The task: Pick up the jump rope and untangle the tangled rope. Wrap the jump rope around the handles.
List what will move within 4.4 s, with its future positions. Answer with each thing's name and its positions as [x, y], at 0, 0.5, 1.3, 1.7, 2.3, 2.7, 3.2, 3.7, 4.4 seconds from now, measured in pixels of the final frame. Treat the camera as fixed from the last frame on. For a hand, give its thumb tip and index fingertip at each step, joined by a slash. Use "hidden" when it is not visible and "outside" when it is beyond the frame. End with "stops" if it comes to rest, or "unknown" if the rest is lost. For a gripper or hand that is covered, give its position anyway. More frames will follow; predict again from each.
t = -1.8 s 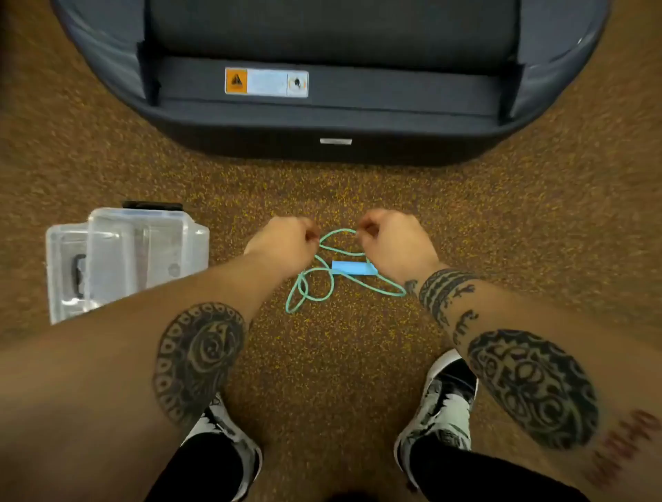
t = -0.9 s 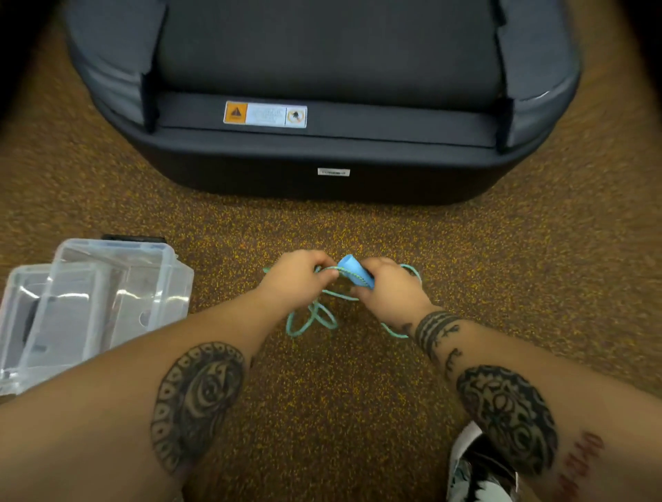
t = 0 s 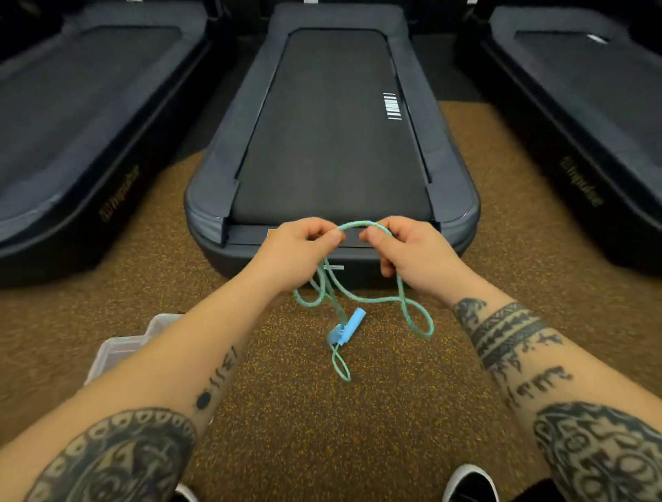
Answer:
green jump rope with blue handles: [344, 295] [346, 301] [346, 280] [326, 286] [304, 254] [291, 250] [309, 240] [315, 241] [311, 248]
left hand: [342, 233]/[345, 240] [340, 232]/[347, 250] [316, 164]/[334, 183] [323, 177]/[347, 192] [312, 236]/[332, 232] [299, 223]/[320, 237] [316, 232]/[319, 224] [325, 243]/[330, 229] [320, 265]/[316, 245]
right hand: [367, 231]/[364, 243] [401, 164]/[395, 184] [376, 240]/[381, 224] [326, 239]/[325, 244] [330, 219]/[313, 212] [349, 203]/[344, 220] [296, 273]/[297, 296] [313, 285]/[323, 308] [339, 266]/[344, 272]

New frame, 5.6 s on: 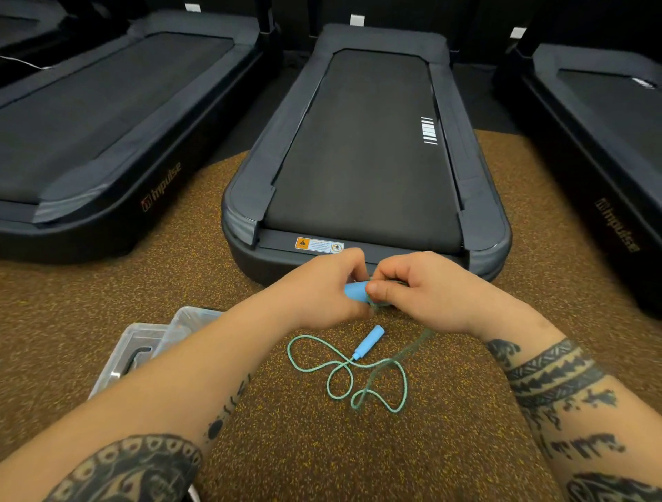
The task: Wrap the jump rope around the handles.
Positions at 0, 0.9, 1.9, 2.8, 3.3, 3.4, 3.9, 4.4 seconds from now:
green jump rope with blue handles: [359, 293] [372, 287] [359, 254] [369, 249] [358, 246] [359, 248] [377, 260] [358, 256]
left hand: [373, 310]/[359, 284] [390, 280]/[367, 280] [366, 258]/[346, 253] [370, 269]/[363, 245] [358, 261]/[365, 218] [358, 263]/[365, 222] [372, 281]/[385, 244] [355, 268]/[356, 246]
right hand: [366, 288]/[378, 299] [373, 257]/[386, 269] [370, 284]/[372, 311] [374, 271]/[373, 279] [367, 282]/[366, 288] [380, 273]/[378, 277] [388, 261]/[388, 257] [358, 286]/[361, 303]

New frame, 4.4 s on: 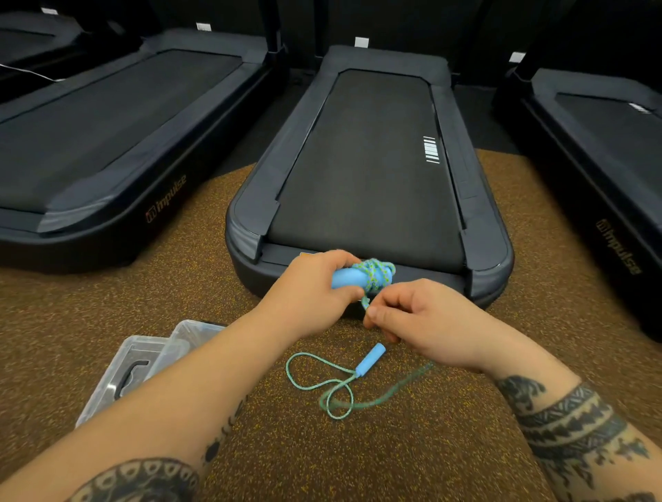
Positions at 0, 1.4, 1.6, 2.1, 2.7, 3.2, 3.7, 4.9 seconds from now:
green jump rope with blue handles: [364, 277] [368, 257] [364, 261] [376, 305] [373, 262] [372, 298] [397, 296] [376, 264]
left hand: [361, 290]/[362, 266] [372, 272]/[380, 245] [363, 274]/[366, 241] [370, 315]/[373, 295] [372, 278]/[372, 257] [367, 312]/[357, 302] [387, 317]/[394, 299] [375, 285]/[374, 274]
right hand: [365, 309]/[367, 326] [375, 285]/[377, 296] [372, 289]/[369, 302] [373, 289]/[382, 296] [382, 280]/[384, 291] [375, 276]/[375, 298] [394, 270]/[397, 276] [381, 272]/[377, 286]

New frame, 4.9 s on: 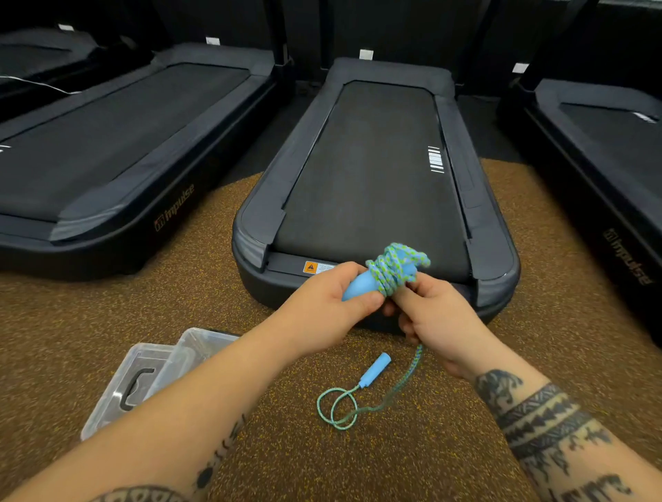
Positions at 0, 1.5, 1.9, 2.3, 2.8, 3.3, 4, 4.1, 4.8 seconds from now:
green jump rope with blue handles: [383, 275] [355, 270] [371, 309] [353, 286] [351, 274] [363, 285] [370, 326] [372, 329] [344, 273]
left hand: [382, 296]/[381, 284] [343, 247]/[349, 256] [377, 284]/[378, 288] [346, 264]/[351, 270] [356, 253]/[342, 256] [367, 268]/[356, 256] [379, 315]/[380, 300] [376, 320]/[381, 307] [352, 249]/[341, 253]
right hand: [387, 283]/[384, 297] [362, 297]/[362, 304] [381, 286]/[380, 288] [369, 286]/[363, 287] [359, 297]/[364, 299] [391, 287]/[370, 285] [383, 293]/[381, 290] [382, 291]/[376, 288] [361, 298]/[367, 302]

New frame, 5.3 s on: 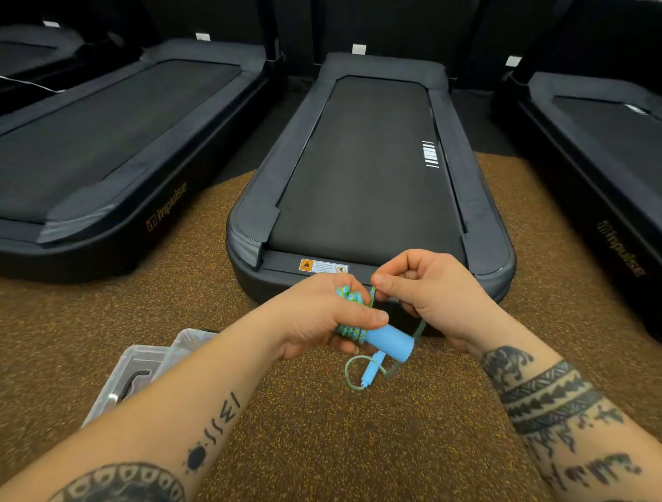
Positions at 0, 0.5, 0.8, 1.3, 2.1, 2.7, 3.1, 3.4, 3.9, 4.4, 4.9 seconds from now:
green jump rope with blue handles: [367, 331] [342, 270] [338, 268] [365, 332] [337, 271] [357, 300] [336, 270] [331, 266] [362, 324] [336, 267] [360, 309]
left hand: [387, 319]/[371, 303] [348, 235]/[342, 252] [346, 248]/[338, 251] [382, 318]/[369, 305] [346, 246]/[329, 247] [373, 288]/[366, 267] [346, 239]/[338, 235] [342, 241]/[333, 234] [385, 320]/[382, 290] [345, 240]/[333, 239] [376, 294]/[377, 271]
right hand: [373, 278]/[379, 279] [350, 288]/[351, 279] [361, 293]/[364, 296] [374, 292]/[385, 297] [365, 299]/[362, 300] [384, 265]/[370, 260] [351, 296]/[347, 285] [374, 280]/[370, 280] [379, 271]/[380, 273] [356, 286]/[362, 285] [388, 269]/[387, 272]

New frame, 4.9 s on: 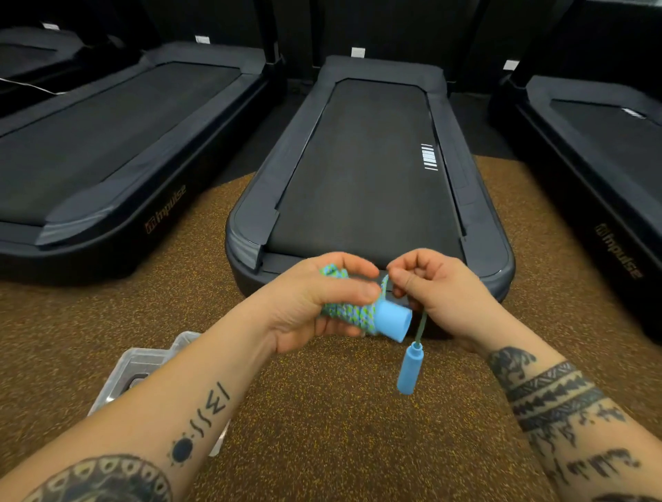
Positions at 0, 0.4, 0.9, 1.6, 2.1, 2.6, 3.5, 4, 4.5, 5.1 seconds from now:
green jump rope with blue handles: [360, 313] [363, 326] [335, 270] [362, 311] [337, 271] [354, 270] [369, 305] [366, 302] [323, 302] [205, 347]
left hand: [376, 298]/[377, 274] [381, 321]/[380, 297] [344, 246]/[331, 246] [386, 296]/[356, 283] [341, 245]/[314, 250] [345, 239]/[341, 250] [356, 251]/[361, 247] [360, 260]/[364, 251] [303, 254]/[315, 244] [198, 325]/[201, 315]
right hand: [388, 272]/[387, 275] [385, 270]/[385, 271] [363, 286]/[366, 282] [380, 278]/[380, 277] [367, 273]/[364, 268] [371, 251]/[361, 244] [386, 242]/[353, 263] [374, 257]/[365, 259] [313, 273]/[314, 256] [199, 334]/[209, 324]

